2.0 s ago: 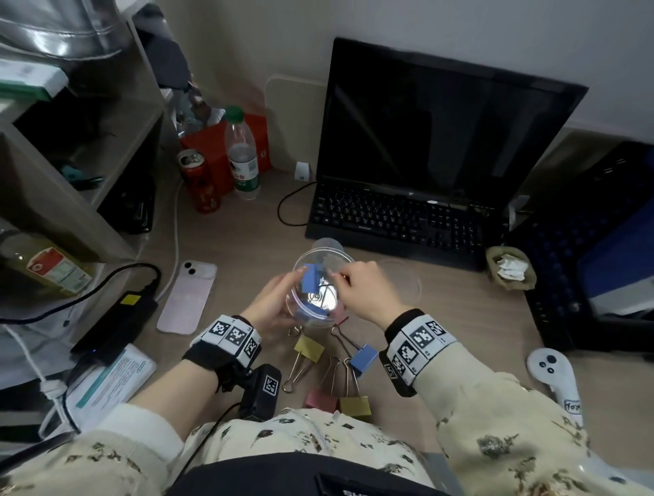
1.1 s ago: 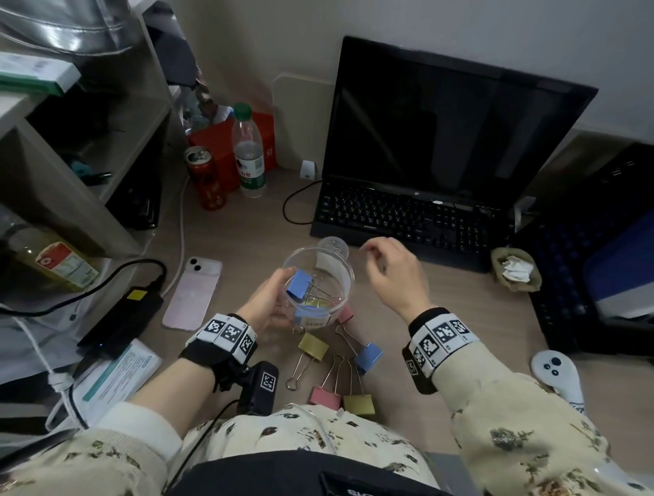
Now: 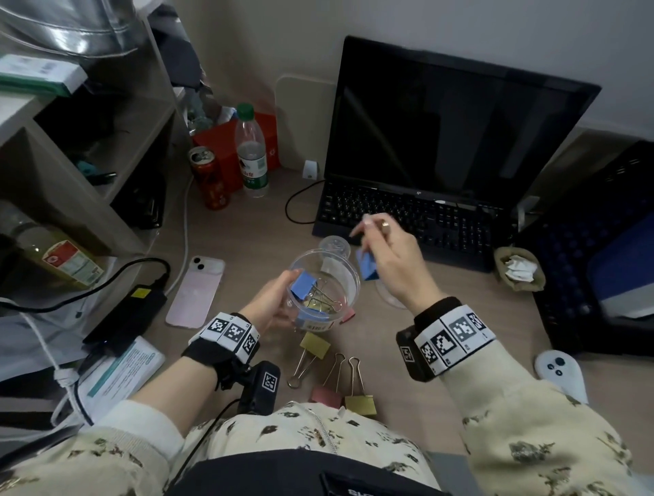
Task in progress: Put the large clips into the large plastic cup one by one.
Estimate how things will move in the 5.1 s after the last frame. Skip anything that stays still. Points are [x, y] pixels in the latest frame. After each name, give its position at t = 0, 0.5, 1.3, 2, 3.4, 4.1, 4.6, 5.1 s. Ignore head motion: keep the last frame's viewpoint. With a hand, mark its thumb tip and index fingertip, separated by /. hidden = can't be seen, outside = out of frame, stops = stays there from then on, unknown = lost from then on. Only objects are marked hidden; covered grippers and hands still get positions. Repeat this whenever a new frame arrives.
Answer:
large clear plastic cup: [323, 289] [315, 291] [274, 277] [275, 279] [304, 293] [302, 291] [286, 296] [290, 301]
large blue binder clip: [302, 285] [284, 283] [257, 279] [257, 279] [288, 288] [288, 285] [268, 292] [271, 296]
large blue binder clip: [368, 265] [299, 287] [278, 270] [279, 268] [306, 281] [309, 281] [296, 290] [300, 296]
large yellow binder clip: [315, 346] [315, 346] [315, 346] [323, 338] [314, 292] [317, 304] [302, 310] [306, 316]
large yellow binder clip: [361, 405] [361, 405] [361, 405] [361, 405] [361, 405] [361, 405] [361, 405] [352, 392]
left hand: [300, 270]/[306, 277] [295, 273]/[305, 279] [248, 266]/[261, 270] [252, 268]/[267, 276] [286, 274]/[292, 284] [285, 274]/[293, 286] [261, 283]/[274, 294] [264, 286]/[279, 297]
right hand: [367, 221]/[355, 236] [300, 295]/[312, 284] [332, 329]/[336, 315] [318, 343]/[332, 330] [312, 284]/[316, 283] [325, 295]/[319, 286] [361, 320]/[358, 312] [360, 405]/[350, 345]

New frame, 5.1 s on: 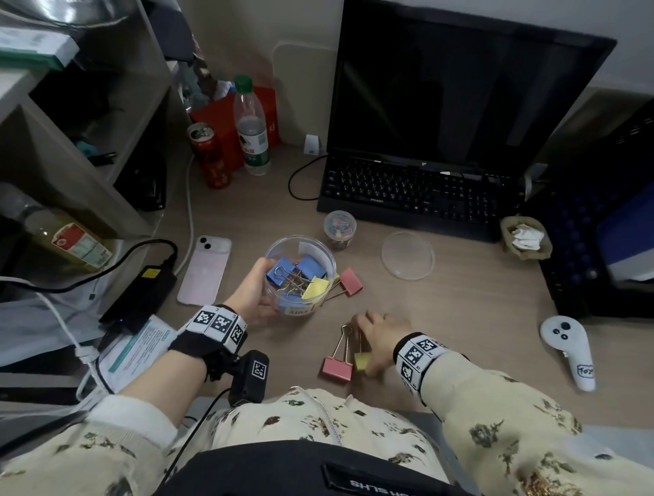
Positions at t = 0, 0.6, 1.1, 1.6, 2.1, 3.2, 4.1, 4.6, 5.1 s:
large clear plastic cup: [299, 275] [307, 276] [312, 275] [320, 282] [285, 266] [284, 264] [306, 294] [310, 295] [302, 283]
large blue binder clip: [280, 271] [287, 272] [293, 271] [306, 270] [267, 260] [266, 258] [295, 279] [300, 279] [285, 273]
large blue binder clip: [311, 268] [317, 270] [323, 269] [309, 263] [296, 257] [293, 255] [318, 287] stops
large yellow binder clip: [316, 288] [322, 292] [327, 292] [314, 284] [302, 277] [298, 274] [317, 311] [323, 309] [313, 300]
large yellow binder clip: [363, 361] [374, 325] [376, 225] [308, 285] [268, 279] [266, 274] [289, 296] [292, 289] [279, 284]
large yellow binder clip: [327, 279] [327, 279] [327, 279] [327, 279] [327, 279] [344, 271] [341, 289] [322, 281] [309, 267]
large pink binder clip: [350, 281] [350, 281] [350, 281] [350, 281] [350, 281] hidden hidden hidden [364, 281]
left hand: [273, 261]/[288, 271] [283, 267]/[297, 278] [289, 259]/[300, 274] [303, 255]/[312, 263] [261, 250]/[274, 263] [259, 248]/[270, 252] [292, 262]/[299, 286] [305, 259]/[309, 289] [288, 257]/[299, 277]
right hand: [370, 372]/[358, 317] [379, 337]/[383, 306] [359, 233]/[369, 235] [301, 287]/[319, 285] [348, 247]/[340, 243] [333, 279]/[340, 266] [348, 292]/[324, 285] [340, 291]/[325, 286] [367, 292]/[360, 263]

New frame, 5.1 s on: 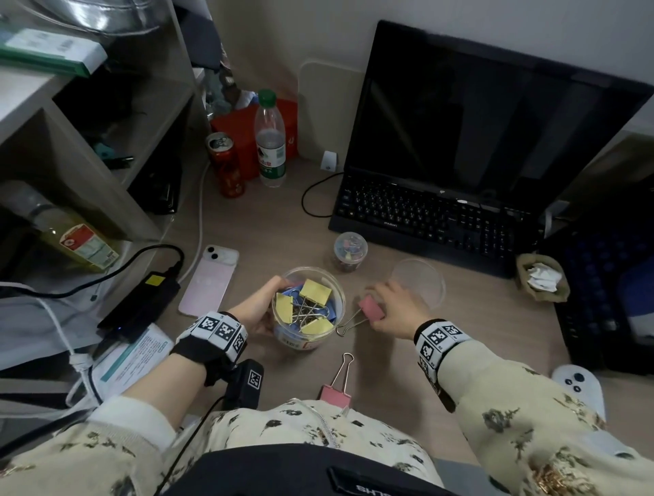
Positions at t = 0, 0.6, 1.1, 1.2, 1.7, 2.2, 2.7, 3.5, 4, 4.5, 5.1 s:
large clear plastic cup: [308, 308] [313, 307] [321, 310] [320, 312] [317, 307] [289, 309] [282, 319] [299, 314] [302, 332] [291, 324] [265, 303]
large blue binder clip: [291, 296] [296, 294] [304, 298] hidden hidden hidden hidden hidden hidden hidden hidden
large blue binder clip: [328, 311] [332, 311] [341, 315] hidden hidden hidden hidden hidden hidden hidden hidden
large yellow binder clip: [317, 327] [321, 327] [331, 331] [331, 332] [325, 327] [299, 329] [289, 341] [305, 336] hidden hidden hidden
large yellow binder clip: [284, 308] [289, 307] [298, 310] [300, 312] [298, 309] [266, 316] [255, 325] [273, 318] [276, 323] [269, 317] [241, 299]
large yellow binder clip: [316, 291] [320, 292] [330, 296] [330, 296] [325, 290] [293, 292] [285, 301] [303, 297] [313, 318] [296, 303] [277, 287]
large pink binder clip: [371, 308] [388, 321] [367, 295] [350, 300] [339, 310] [309, 307] [301, 318] [318, 314] [324, 340] [314, 334] [283, 314]
large pink binder clip: [334, 397] [334, 397] [334, 397] [334, 397] [334, 397] [334, 397] [335, 393] [368, 299] [288, 345] [282, 339] [251, 319]
large pink binder clip: hidden hidden hidden hidden hidden hidden [305, 301] [305, 301] [305, 301] [306, 292] [306, 284]
left hand: [296, 280]/[305, 301] [300, 278]/[306, 302] [314, 280]/[318, 299] [315, 280]/[319, 297] [304, 279]/[312, 296] [267, 289]/[283, 305] [256, 301]/[270, 314] [276, 292]/[289, 305] [290, 297]/[300, 310] [277, 288]/[287, 310] [247, 272]/[259, 292]
right hand: [373, 321]/[368, 288] [384, 338]/[391, 315] [365, 302]/[373, 279] [353, 303]/[356, 282] [338, 303]/[339, 283] [371, 361]/[352, 338] [365, 377]/[356, 362] [406, 285]/[402, 288] [314, 308]/[313, 309] [298, 301]/[289, 295] [302, 314]/[307, 272]

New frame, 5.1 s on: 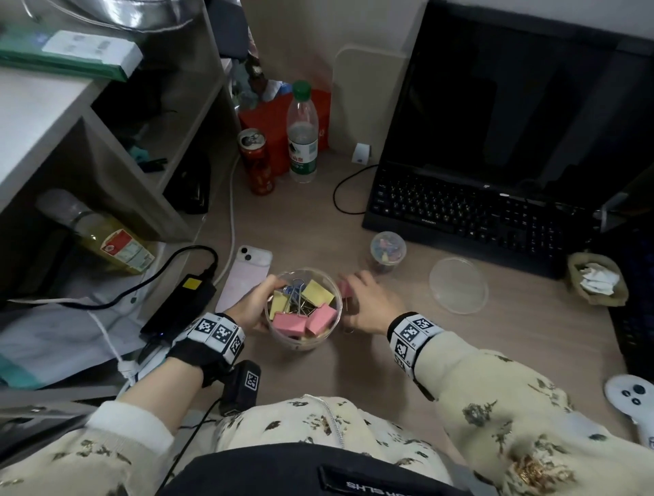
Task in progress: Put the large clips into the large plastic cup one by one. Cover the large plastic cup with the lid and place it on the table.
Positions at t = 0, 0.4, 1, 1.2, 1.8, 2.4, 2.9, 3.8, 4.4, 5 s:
large clear plastic cup: [304, 309] [311, 307] [345, 311] [355, 318] [373, 318] [380, 311] [384, 317] [389, 305] stops
round clear plastic lid: [459, 285] [459, 285] [459, 285] [459, 285] [459, 285] [459, 285] [459, 285] [460, 284] [448, 319] [453, 327]
large yellow binder clip: [279, 305] [286, 304] [324, 307] [336, 312] hidden hidden hidden hidden hidden hidden
large yellow binder clip: [317, 294] [324, 292] hidden hidden hidden [392, 297] [395, 295] stops
large pink binder clip: [321, 319] [329, 319] [362, 321] [371, 333] hidden hidden hidden [402, 310] stops
large pink binder clip: [289, 324] [298, 322] [337, 327] [351, 335] [373, 333] [374, 329] [376, 334] [380, 319] stops
large pink binder clip: [346, 289] [352, 288] [363, 284] [361, 299] [375, 300] [374, 292] [378, 299] [378, 285] [374, 288] [373, 289]
left hand: [284, 277]/[297, 297] [296, 278]/[306, 297] [335, 282]/[339, 305] [350, 285]/[346, 314] [359, 295]/[362, 317] [365, 292]/[371, 315] [380, 298]/[369, 306] [373, 285]/[370, 287] [369, 292]/[363, 295] [359, 290]/[350, 287]
right hand: [340, 318]/[342, 274] [354, 319]/[352, 300] [360, 296]/[354, 270] [359, 307]/[359, 283] [381, 307]/[377, 286] [386, 323]/[375, 306] [390, 328]/[381, 313] [444, 312]/[450, 302] [442, 349]/[437, 338] [444, 332]/[450, 320]

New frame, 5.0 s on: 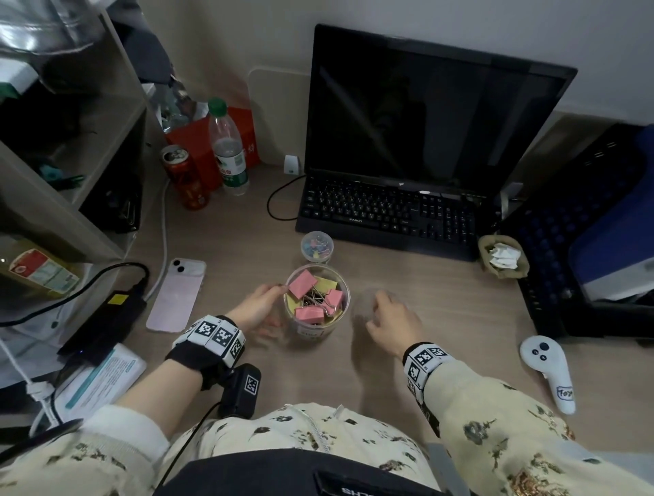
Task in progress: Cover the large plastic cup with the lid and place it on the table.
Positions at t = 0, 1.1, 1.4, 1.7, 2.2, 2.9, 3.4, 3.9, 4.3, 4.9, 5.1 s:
round clear plastic lid: [380, 312] [317, 293] stops
left hand: [286, 286]/[282, 285] [295, 281]/[296, 285] [294, 286]/[293, 293] [292, 286]/[290, 291] [293, 282]/[288, 294] [294, 281]/[287, 293] [294, 281]/[286, 293] [294, 279]/[288, 294] [300, 271]/[277, 301] [303, 307]/[300, 299] [303, 301]/[302, 294]
right hand: [372, 317]/[377, 306] [337, 273]/[349, 276] [334, 281]/[345, 286] [332, 281]/[340, 298] [330, 282]/[339, 298] [330, 283]/[337, 284] [330, 282]/[338, 290] [332, 284]/[343, 293] [333, 288]/[350, 298] [326, 286]/[348, 268] [321, 292]/[331, 271]

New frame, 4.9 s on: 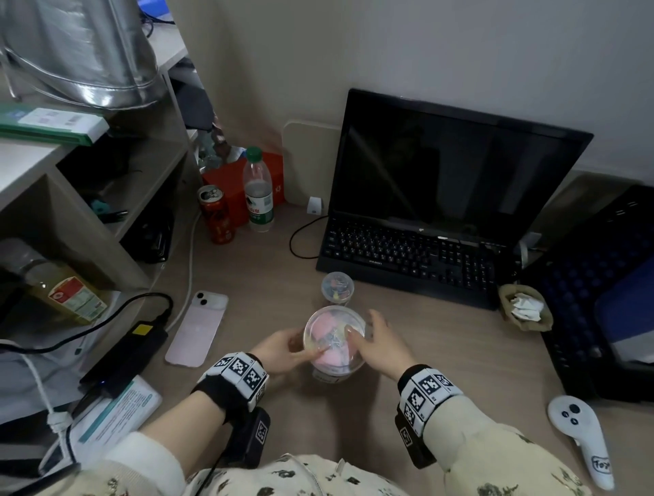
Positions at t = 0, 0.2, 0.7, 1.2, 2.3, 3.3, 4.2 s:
large clear plastic cup: [334, 344] [336, 344] [337, 345] [337, 345] [334, 344] [326, 342] [401, 315]
round clear plastic lid: [335, 339] [336, 339] [336, 340] [338, 340] [335, 340] [327, 340] [402, 307]
left hand: [323, 349]/[320, 340] [324, 343]/[322, 335] [321, 332]/[311, 353] [325, 329]/[305, 349] [339, 382]/[327, 313] [332, 377]/[329, 312] [345, 346]/[329, 290]
right hand: [347, 329]/[368, 310] [342, 335]/[351, 313] [342, 336]/[361, 331] [338, 338]/[362, 332] [336, 341]/[355, 312] [322, 377]/[331, 301] [388, 335]/[415, 278]

